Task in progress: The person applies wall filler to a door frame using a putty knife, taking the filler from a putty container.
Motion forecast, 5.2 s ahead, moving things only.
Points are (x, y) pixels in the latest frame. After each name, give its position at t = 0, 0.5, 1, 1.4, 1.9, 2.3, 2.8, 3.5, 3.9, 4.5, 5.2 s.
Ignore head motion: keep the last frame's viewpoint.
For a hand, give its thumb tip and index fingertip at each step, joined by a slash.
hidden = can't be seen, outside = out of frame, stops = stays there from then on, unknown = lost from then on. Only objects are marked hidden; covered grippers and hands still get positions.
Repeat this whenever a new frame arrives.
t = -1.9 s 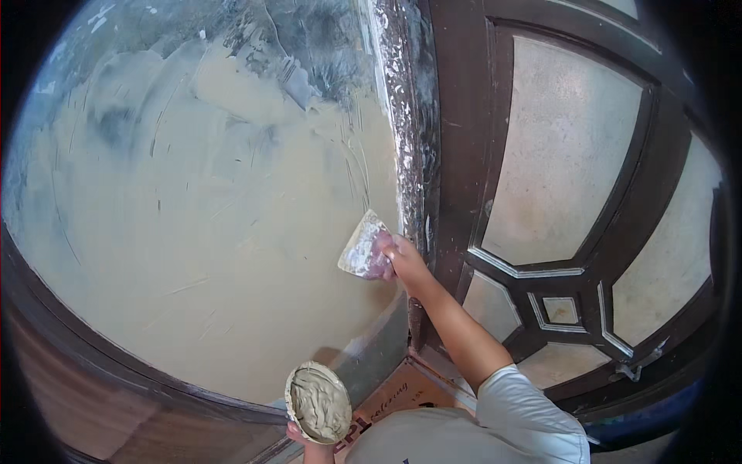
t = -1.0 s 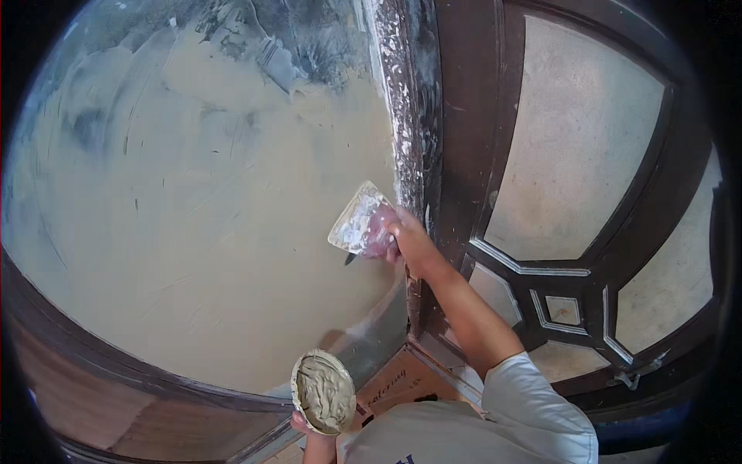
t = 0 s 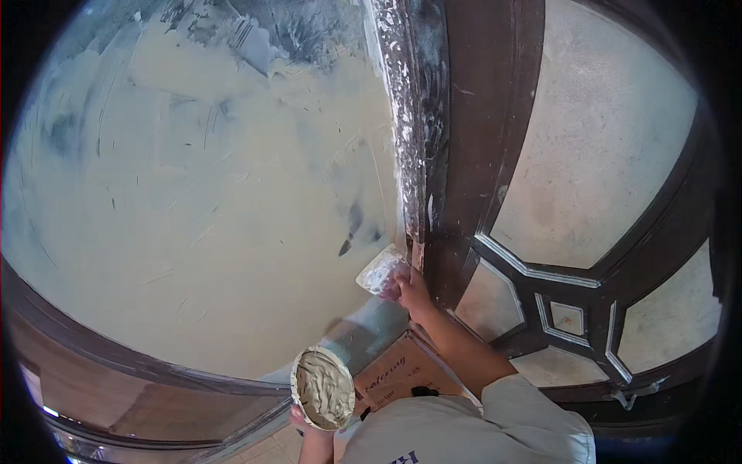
pink putty knife: (384, 273) (358, 256) (340, 162) (385, 282) (359, 263) (360, 251) (378, 264) (376, 283) (370, 297) (274, 386) (270, 407)
round putty container: (322, 389) (325, 390) (325, 389) (332, 387) (330, 391) (332, 389) (333, 389) (331, 391) (307, 404) (274, 440) (283, 438)
left hand: (289, 407)/(307, 362) (287, 411)/(306, 363) (288, 410)/(304, 362) (294, 410)/(314, 362) (298, 412)/(315, 365) (298, 410)/(315, 365) (299, 408)/(314, 365) (307, 404)/(324, 359) (268, 423)/(287, 379) outside/(261, 414) (250, 453)/(269, 415)
right hand: (395, 268)/(395, 264) (368, 258)/(368, 254) (360, 169)/(359, 164) (390, 277)/(394, 268) (367, 264)/(370, 256) (372, 257)/(374, 247) (388, 265)/(388, 261) (394, 274)/(401, 272) (384, 311)/(385, 301) (296, 404)/(281, 402) (300, 416)/(285, 415)

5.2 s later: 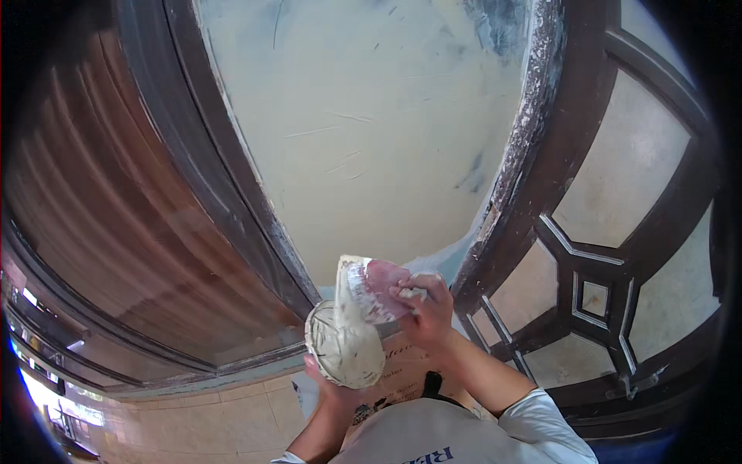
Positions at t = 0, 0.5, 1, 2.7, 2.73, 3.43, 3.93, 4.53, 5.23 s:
pink putty knife: (371, 288) (448, 294) (452, 227) (436, 238) (437, 228) (457, 154) (433, 248) (407, 289) (390, 297)
round putty container: (344, 346) (341, 341) (389, 314) (432, 285) (430, 288) (426, 292) (395, 313) (370, 324) (343, 335)
left hand: (297, 357)/(333, 319) (294, 350)/(322, 311) (349, 319)/(368, 287) (408, 284)/(412, 262) (404, 287)/(407, 265) (396, 297)/(402, 268) (358, 321)/(371, 288) unknown
right hand: (396, 306)/(391, 295) (456, 294)/(454, 292) (461, 225)/(458, 229) (454, 243)/(449, 240) (454, 232)/(448, 231) (469, 168)/(461, 164) (448, 252)/(441, 248) (418, 291)/(415, 295) (401, 299)/(400, 300)

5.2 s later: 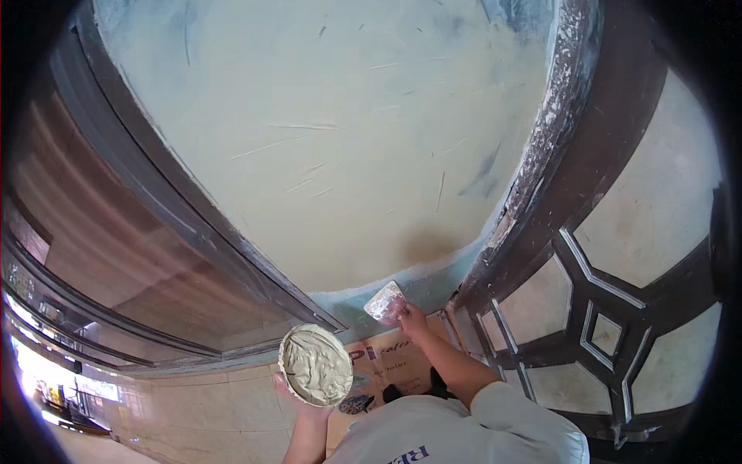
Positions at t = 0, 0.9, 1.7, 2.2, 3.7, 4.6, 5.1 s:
pink putty knife: (386, 304) (381, 280) (398, 265) (392, 282) (431, 243) (455, 195) (440, 194)
round putty container: (315, 365) (348, 353) (390, 341) (388, 345) (344, 348) (342, 342) (335, 348)
left hand: (273, 374)/(302, 337) (298, 377)/(329, 318) (335, 357)/(367, 302) (355, 365)/(363, 312) (296, 360)/(319, 322) (291, 357)/(324, 316) (288, 355)/(315, 319)
right hand: (398, 307)/(397, 308) (405, 317)/(394, 305) (430, 312)/(422, 306) (417, 330)/(407, 319) (452, 236)/(450, 241) (456, 208)/(456, 205) (451, 206)/(449, 199)

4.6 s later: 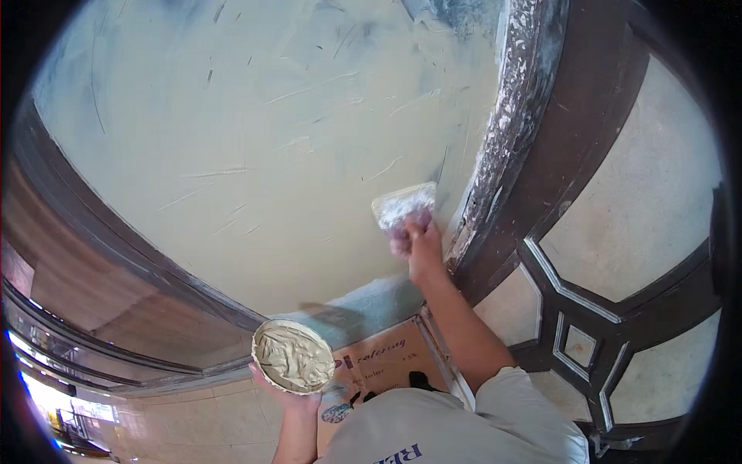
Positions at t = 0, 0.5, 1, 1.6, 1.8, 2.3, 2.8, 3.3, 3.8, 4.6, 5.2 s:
pink putty knife: (406, 209) (390, 209) (407, 256) (415, 262) (427, 225) (404, 276) (430, 180) (406, 284) (407, 284) (418, 302) (338, 325)
round putty container: (293, 356) (290, 361) (293, 360) (306, 357) (311, 356) (315, 353) (327, 351) (330, 350) (320, 362) (329, 365) (279, 403)
left hand: (248, 370)/(276, 332) (247, 368)/(271, 335) (249, 369)/(273, 336) (258, 366)/(282, 331) (264, 366)/(288, 330) (267, 367)/(287, 331) (278, 364)/(300, 324) (285, 361)/(307, 324) (275, 379)/(292, 343) (282, 378)/(307, 344) (234, 416)/(266, 368)
right hand: (406, 222)/(408, 218) (400, 220)/(400, 213) (415, 257)/(414, 259) (422, 263)/(422, 261) (436, 229)/(435, 220) (406, 281)/(410, 272) (444, 191)/(437, 186) (415, 284)/(416, 282) (413, 281)/(414, 283) (424, 305)/(428, 302) (356, 334)/(356, 323)

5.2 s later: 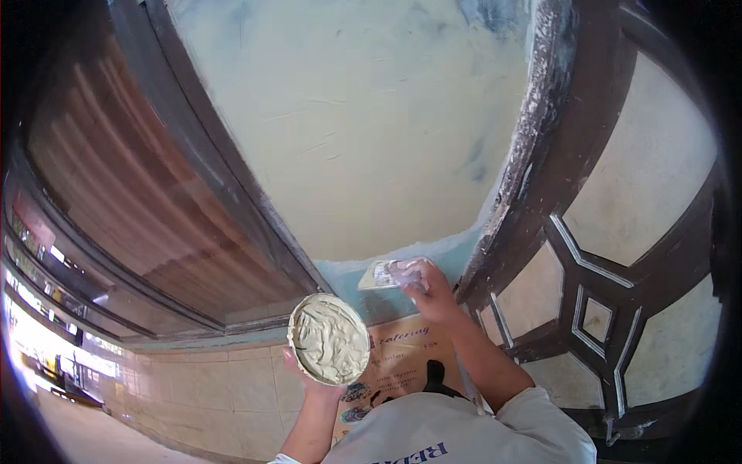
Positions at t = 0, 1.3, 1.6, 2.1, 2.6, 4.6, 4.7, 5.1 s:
pink putty knife: (390, 274) (340, 321) (345, 307) (377, 256) (456, 221) outside outside outside
round putty container: (329, 340) (308, 355) (317, 350) (349, 311) (380, 288) (399, 291) stops
left hand: (282, 350)/(319, 306) (269, 380)/(303, 324) (288, 376)/(307, 315) (308, 327)/(342, 279) (341, 298)/(367, 261) (365, 302)/(383, 270) (368, 305)/(384, 272) (373, 302)/(388, 268)
right hand: (405, 284)/(407, 271) (363, 336)/(353, 326) (371, 325)/(360, 313) (400, 269)/(399, 253) (464, 222)/(463, 219) outside outside outside

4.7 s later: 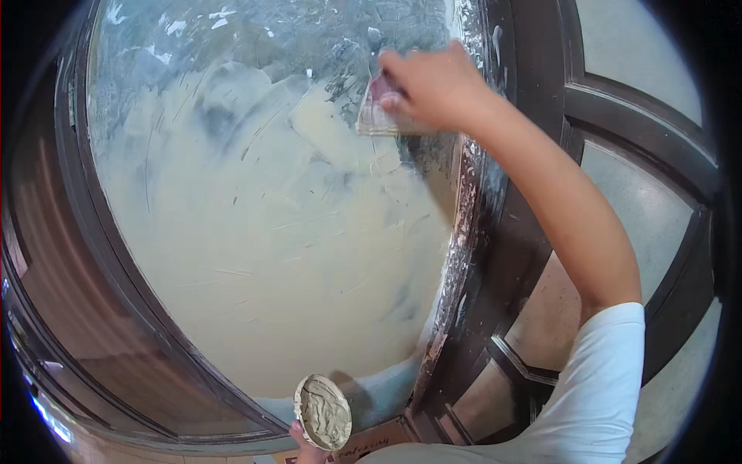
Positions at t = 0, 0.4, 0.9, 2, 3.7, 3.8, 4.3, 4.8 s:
pink putty knife: (388, 109) (393, 65) (367, 87) (343, 18) (404, 219) (404, 241) (418, 269) (363, 378)
round putty container: (323, 412) (327, 411) hidden hidden hidden hidden hidden (262, 421)
right hand: (389, 95)/(396, 65) (393, 55)/(407, 26) (370, 74)/(382, 45) (360, 5)/outside (425, 224)/(429, 221) (421, 251)/(425, 248) (429, 282)/(434, 268) (368, 382)/(366, 376)

